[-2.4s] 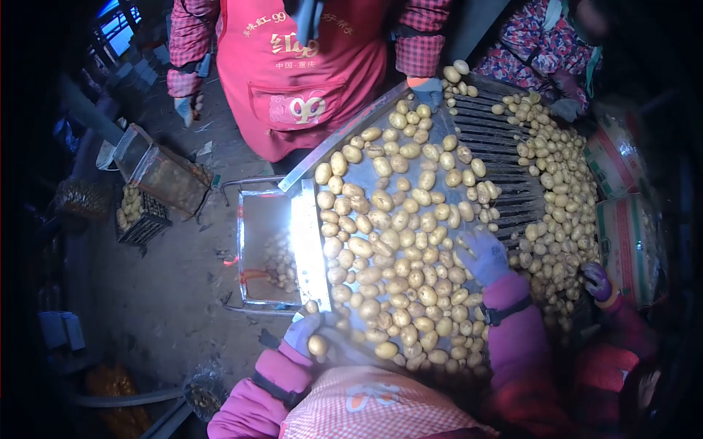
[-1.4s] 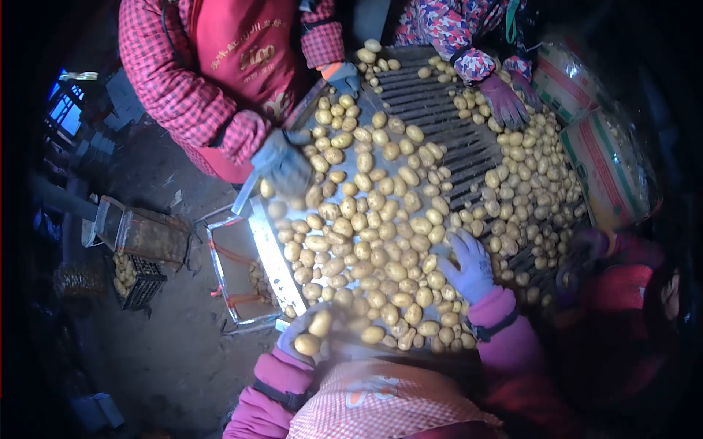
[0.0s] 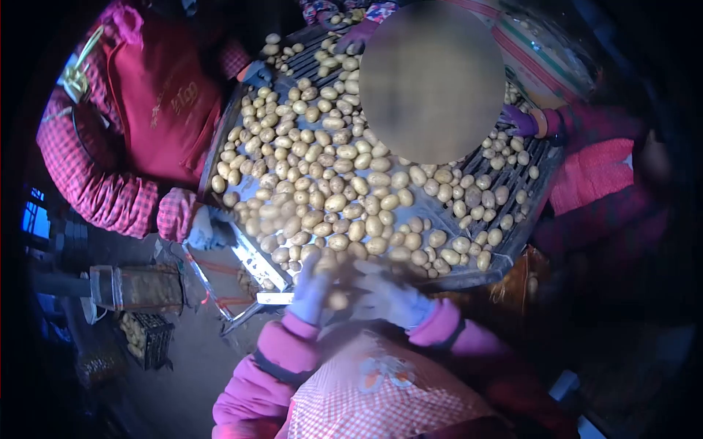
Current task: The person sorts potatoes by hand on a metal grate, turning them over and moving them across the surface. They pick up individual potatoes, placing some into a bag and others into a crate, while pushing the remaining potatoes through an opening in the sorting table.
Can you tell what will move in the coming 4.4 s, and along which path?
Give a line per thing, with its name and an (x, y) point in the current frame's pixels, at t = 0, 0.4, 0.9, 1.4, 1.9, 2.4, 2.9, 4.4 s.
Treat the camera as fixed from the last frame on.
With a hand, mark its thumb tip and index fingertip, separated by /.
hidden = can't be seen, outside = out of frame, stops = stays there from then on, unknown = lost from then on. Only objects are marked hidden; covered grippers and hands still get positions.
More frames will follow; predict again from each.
round yellow potato: (337, 300) (483, 323) hidden hidden hidden hidden hidden hidden
oval yellow potato: (327, 267) (481, 303) hidden hidden hidden hidden hidden hidden
left hand: (326, 275)/(326, 253) (383, 293)/(383, 281) (370, 281)/(367, 258) (382, 288)/(379, 263) (265, 326)/(255, 309) (278, 307)/(269, 290) (398, 282)/(389, 273) (286, 241)/(310, 248)
right hand: (379, 277)/(369, 264) (490, 303)/(471, 309) (520, 325)/(513, 324) (525, 335)/(525, 330) (437, 262)/(452, 234) (446, 271)/(458, 239) (456, 261)/(461, 244) (421, 186)/(426, 173)

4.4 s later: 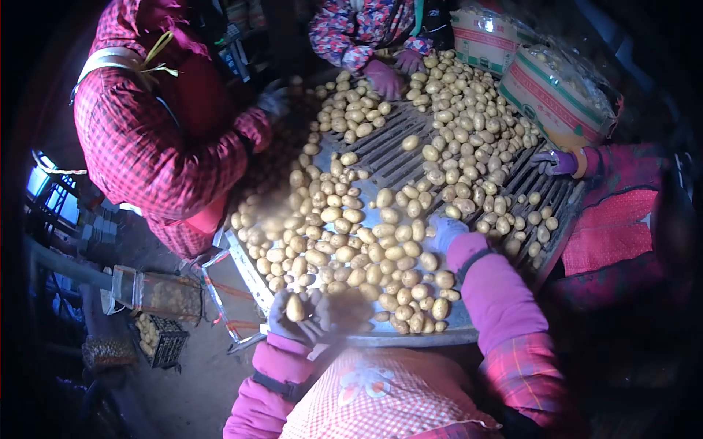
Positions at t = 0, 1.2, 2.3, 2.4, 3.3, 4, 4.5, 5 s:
metal gate bar: (250, 277) (250, 277) (250, 277) (250, 277) (250, 277) (251, 276) (248, 276) (226, 273)
oblong brownish potato: (294, 308) (322, 310) (321, 354) (354, 349) hidden hidden hidden hidden
oblong yellow potato: hidden (306, 306) (307, 347) (341, 342) hidden hidden hidden hidden
left hand: (282, 289)/(303, 297) (296, 289)/(322, 291) (299, 326)/(325, 331) (331, 327)/(354, 330) (390, 342)/(387, 331) (281, 288)/(260, 281) (268, 293)/(258, 283) (235, 314)/(229, 300)
right hand: (425, 240)/(433, 225) (458, 273)/(467, 251) (412, 314)/(426, 293) (402, 352)/(414, 325) (575, 348)/(572, 340) (402, 325)/(417, 289) (355, 329)/(376, 280) (276, 308)/(280, 266)

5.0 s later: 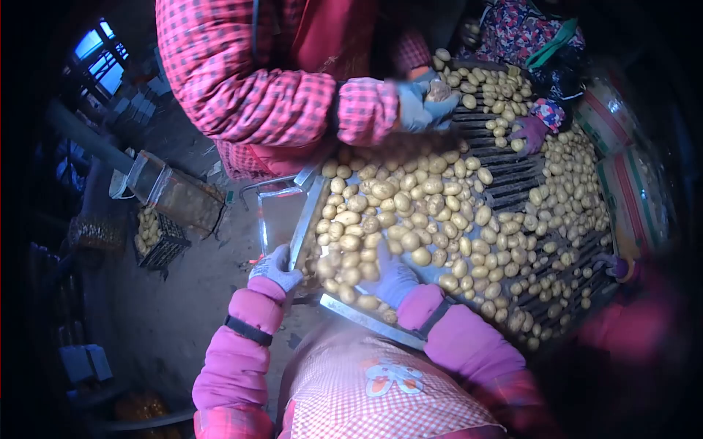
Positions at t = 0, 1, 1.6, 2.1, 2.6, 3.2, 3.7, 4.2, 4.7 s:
metal gate bar: (308, 223) (302, 219) (311, 228) (301, 198) (331, 227) (286, 232) (293, 222) (305, 212) (298, 225)
left hand: (299, 273)/(293, 252) (300, 264)/(294, 239) (301, 270)/(300, 240) (289, 235)/(289, 211) (309, 274)/(312, 242) (281, 276)/(277, 248) (291, 274)/(287, 246) (295, 270)/(291, 243) (295, 248)/(293, 221)
right hand: (355, 284)/(373, 240) (335, 276)/(334, 262) (428, 302)/(417, 287) (516, 401)/(524, 403) (494, 337)/(502, 323) (375, 265)/(391, 242) (363, 228)/(366, 207) (370, 202)/(365, 176) (441, 206)/(455, 188)

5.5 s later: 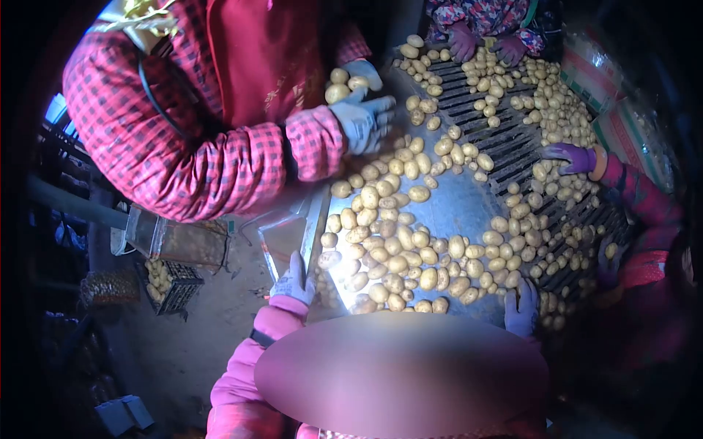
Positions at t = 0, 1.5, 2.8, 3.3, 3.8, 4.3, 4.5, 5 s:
metal gate bar: (315, 225) (320, 196) stops
left hand: (312, 272)/(294, 248) (339, 317)/(340, 294) (435, 353)/(443, 332) (380, 324)/(368, 307) (402, 301)/(381, 270) (392, 296)/(367, 267) stops
right hand: (511, 293)/(521, 279) (477, 297)/(494, 271) (464, 335)/(467, 309) (393, 313)/(393, 280) (415, 246)/(416, 217) (408, 181)/(410, 158) (390, 244)/(378, 221) (360, 212)/(352, 191)

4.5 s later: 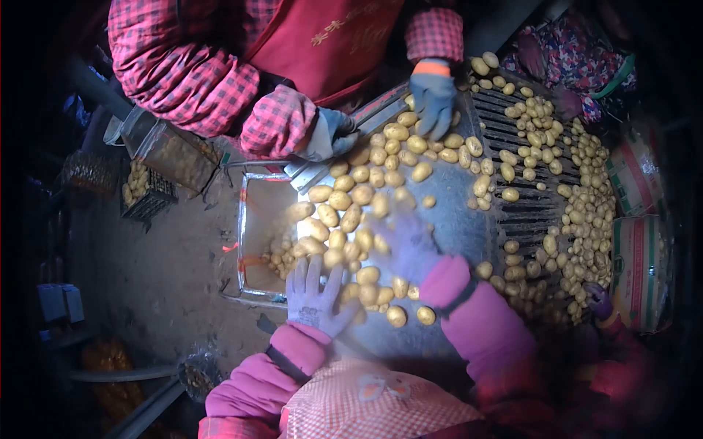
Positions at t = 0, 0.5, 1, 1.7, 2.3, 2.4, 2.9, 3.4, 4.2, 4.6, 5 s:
metal gate bar: (368, 130) (368, 130) (368, 130) (368, 130) (368, 130) (368, 130) (368, 130) hidden hidden (336, 167) (324, 222)
left hand: (354, 305)/(339, 267) (351, 301)/(335, 264) (345, 299)/(328, 266) (344, 298)/(328, 265) (330, 301)/(329, 269) (331, 302)/(330, 271) (344, 310)/(347, 291) (407, 258)/(415, 238) (320, 249)/(329, 227) (328, 186)/(312, 163) (336, 275)/(315, 267)
right hand: (374, 251)/(372, 221) (357, 204)/(359, 177) (358, 193)/(370, 167) (362, 241)/(376, 216) (390, 294)/(392, 271) (423, 283)/(434, 262) (464, 273)/(481, 261) stops

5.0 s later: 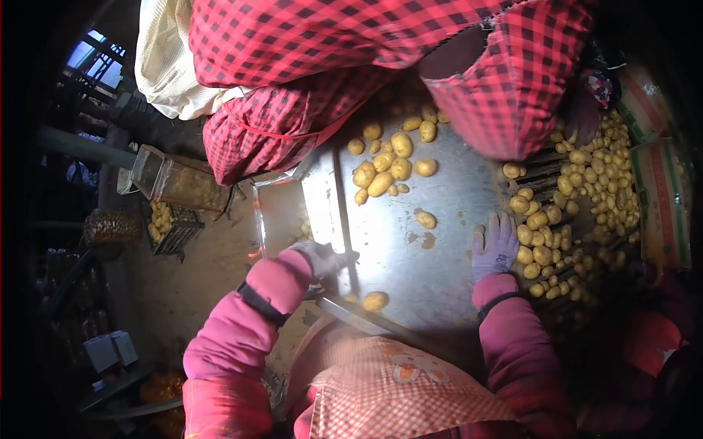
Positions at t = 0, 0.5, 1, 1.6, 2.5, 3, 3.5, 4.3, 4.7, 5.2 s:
left hand: (349, 256)/(331, 252) (347, 223)/(315, 204) (361, 253)/(337, 219) (385, 294)/(371, 265) (387, 290)/(372, 263) (393, 295)/(379, 266) (392, 299)/(380, 269) (461, 294)/(478, 250) (458, 259)/(473, 219) (454, 252)/(460, 214)
right hand: (480, 231)/(493, 214) (479, 232)/(493, 215) (471, 236)/(484, 220) (566, 283)/(578, 276) (568, 315)/(579, 307) (533, 318)/(535, 312) (501, 363)/(522, 346) (522, 306)/(542, 295) (572, 276)/(587, 276) (580, 225)/(594, 217)

